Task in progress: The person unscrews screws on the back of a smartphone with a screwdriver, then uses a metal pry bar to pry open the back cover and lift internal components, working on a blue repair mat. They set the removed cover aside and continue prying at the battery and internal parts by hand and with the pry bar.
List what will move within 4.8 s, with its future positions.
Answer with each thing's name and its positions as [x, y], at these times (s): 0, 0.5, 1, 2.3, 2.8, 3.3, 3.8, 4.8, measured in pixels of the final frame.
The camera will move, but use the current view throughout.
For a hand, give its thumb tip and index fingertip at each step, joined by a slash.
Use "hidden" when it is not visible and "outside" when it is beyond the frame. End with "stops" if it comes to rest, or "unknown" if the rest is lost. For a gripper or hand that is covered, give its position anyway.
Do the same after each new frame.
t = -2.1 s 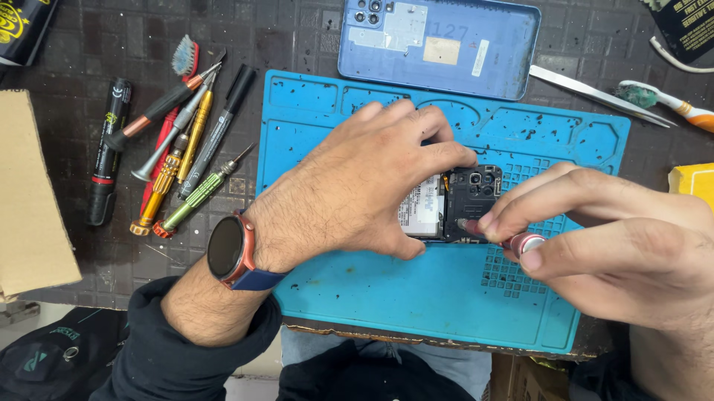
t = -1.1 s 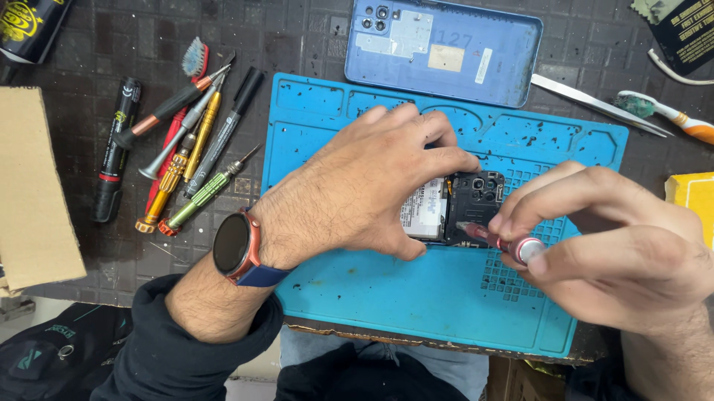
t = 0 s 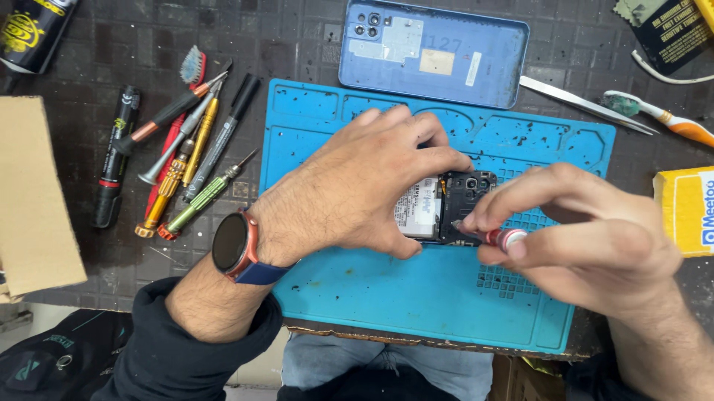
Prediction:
red precision screwdriver: [489, 235] [478, 249] [481, 328] [468, 310] [521, 298] [642, 141] [590, 204] [520, 202]
right hand: [481, 250]/[512, 237] [469, 260]/[499, 260] [444, 257]/[426, 245] [455, 315]/[484, 306] [553, 290]/[552, 277] [615, 156]/[645, 108] [535, 181]/[548, 161] [496, 208]/[563, 173]

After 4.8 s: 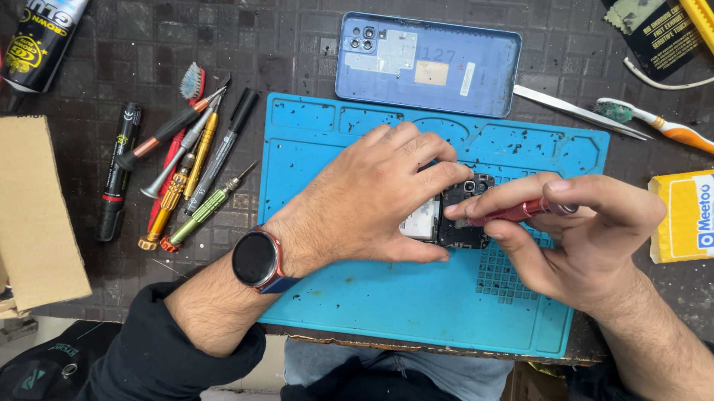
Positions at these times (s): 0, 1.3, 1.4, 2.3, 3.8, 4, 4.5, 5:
red precision screwdriver: [515, 213] [486, 250] [485, 250] [501, 239] [504, 231] [515, 225] [540, 213] [509, 238]
left hand: [437, 262]/[460, 179] [350, 160]/[294, 103] [352, 158]/[291, 105] [404, 251]/[432, 171] [406, 254]/[434, 173] [409, 256]/[433, 172] [438, 204]/[428, 191] [374, 88]/[376, 45]
right hand: [493, 217]/[555, 186] [477, 267]/[501, 261] [476, 263]/[499, 258] [500, 245]/[525, 235] [505, 239]/[556, 211] [525, 229]/[580, 184] [564, 218]/[620, 206] [525, 248]/[568, 215]

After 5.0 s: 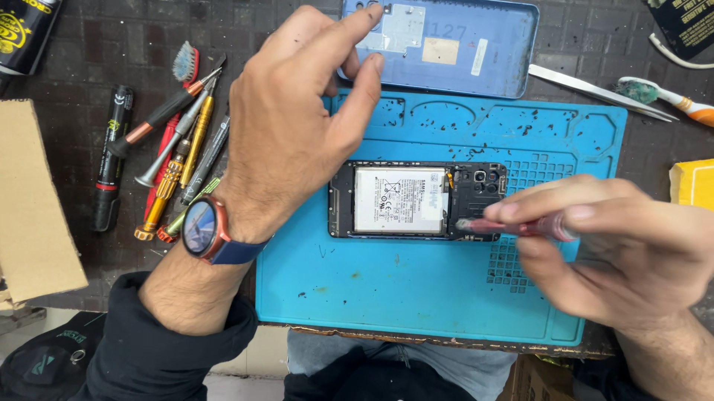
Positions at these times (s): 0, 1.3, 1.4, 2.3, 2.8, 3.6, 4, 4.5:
red precision screwdriver: [517, 227] [494, 258] [494, 268] [493, 265] [490, 269] [497, 268] [498, 266] [495, 262]
left hand: [375, 70]/[377, 23] [414, 124]/[405, 112] [422, 139]/[413, 124] [432, 190]/[435, 171] [435, 190]/[434, 171] [438, 202]/[446, 177] [437, 203]/[446, 176] [438, 194]/[443, 170]
right hand: [533, 237]/[579, 203] [491, 269]/[521, 265] [494, 270]/[529, 274] [492, 279]/[527, 275] [480, 285]/[512, 274] [488, 286]/[524, 281] [489, 282]/[528, 273] [486, 273]/[510, 266]

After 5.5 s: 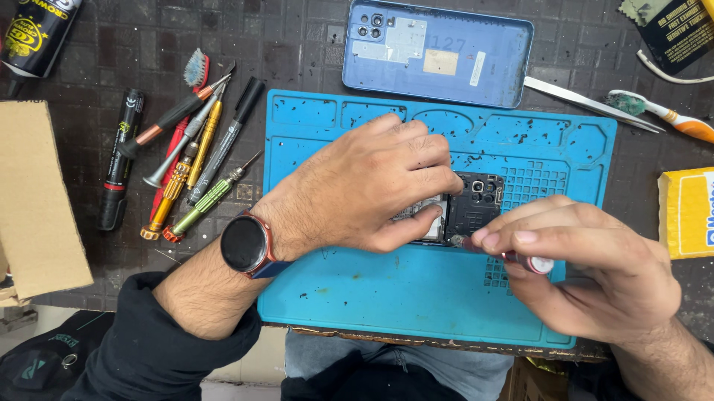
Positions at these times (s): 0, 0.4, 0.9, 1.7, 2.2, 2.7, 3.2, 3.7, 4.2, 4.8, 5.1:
red precision screwdriver: [504, 254] [502, 255] [498, 260] [493, 258] [485, 268] [484, 264] [493, 253] [513, 246] [502, 248] [520, 242] [545, 223]
left hand: [430, 215]/[446, 192] [430, 218]/[446, 195] [429, 220]/[444, 195] [428, 221]/[442, 195] [430, 225]/[441, 194] [432, 232]/[442, 197] [429, 226]/[441, 196] [424, 237]/[440, 205] [423, 234]/[439, 203] [432, 237]/[437, 212] [440, 204]/[431, 190]
right hand: [506, 249]/[522, 226] [505, 251]/[524, 230] [501, 251]/[522, 234] [501, 256]/[513, 240] [481, 280]/[502, 275] [471, 275]/[501, 270] [493, 260]/[514, 249] [518, 249]/[546, 222] [508, 254]/[524, 229] [529, 237]/[572, 216] [558, 224]/[613, 194]

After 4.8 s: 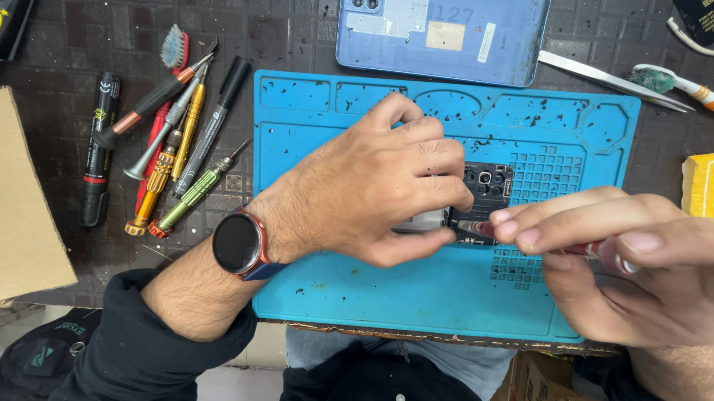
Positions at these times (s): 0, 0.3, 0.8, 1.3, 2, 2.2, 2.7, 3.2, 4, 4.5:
red precision screwdriver: [541, 241] [569, 220] [588, 186] [585, 182] [555, 216] [560, 217] [561, 204] [567, 190] [569, 171] [567, 169]
left hand: [443, 234]/[448, 208] [451, 198]/[442, 184] [386, 60]/[387, 24] [422, 132]/[422, 117] [436, 250]/[461, 161] [440, 249]/[458, 160] [436, 244]/[449, 152] [437, 242]/[452, 147] [434, 239]/[452, 142] [431, 238]/[445, 144]
right hand: [549, 234]/[605, 216] [581, 220]/[653, 191] [579, 187]/[646, 168] [580, 176]/[635, 149] [546, 237]/[590, 209] [567, 233]/[593, 224] [548, 219]/[621, 186] [561, 198]/[612, 182] [567, 174]/[638, 145] [567, 174]/[638, 144]

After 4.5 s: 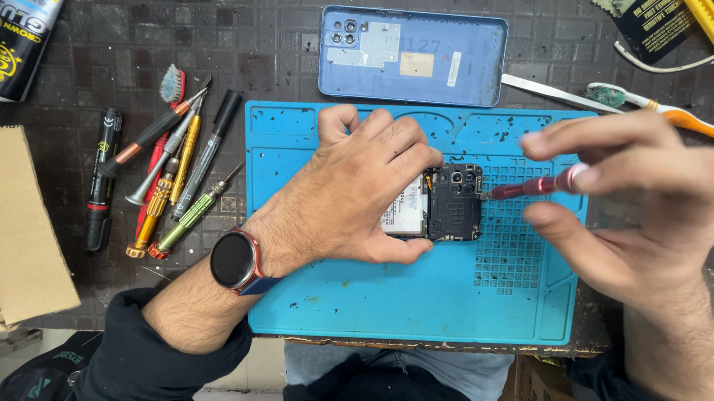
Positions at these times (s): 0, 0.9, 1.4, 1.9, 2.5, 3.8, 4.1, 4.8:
red precision screwdriver: [535, 186] [530, 184] [529, 220] [522, 224] [518, 235] [510, 244] [522, 251] [512, 260]
right hand: [538, 190]/[591, 163] [530, 190]/[590, 166] [543, 224]/[569, 178] [527, 229]/[541, 197] [524, 252]/[529, 224] [524, 254]/[549, 246] [512, 274]/[551, 268] [507, 263]/[531, 266]

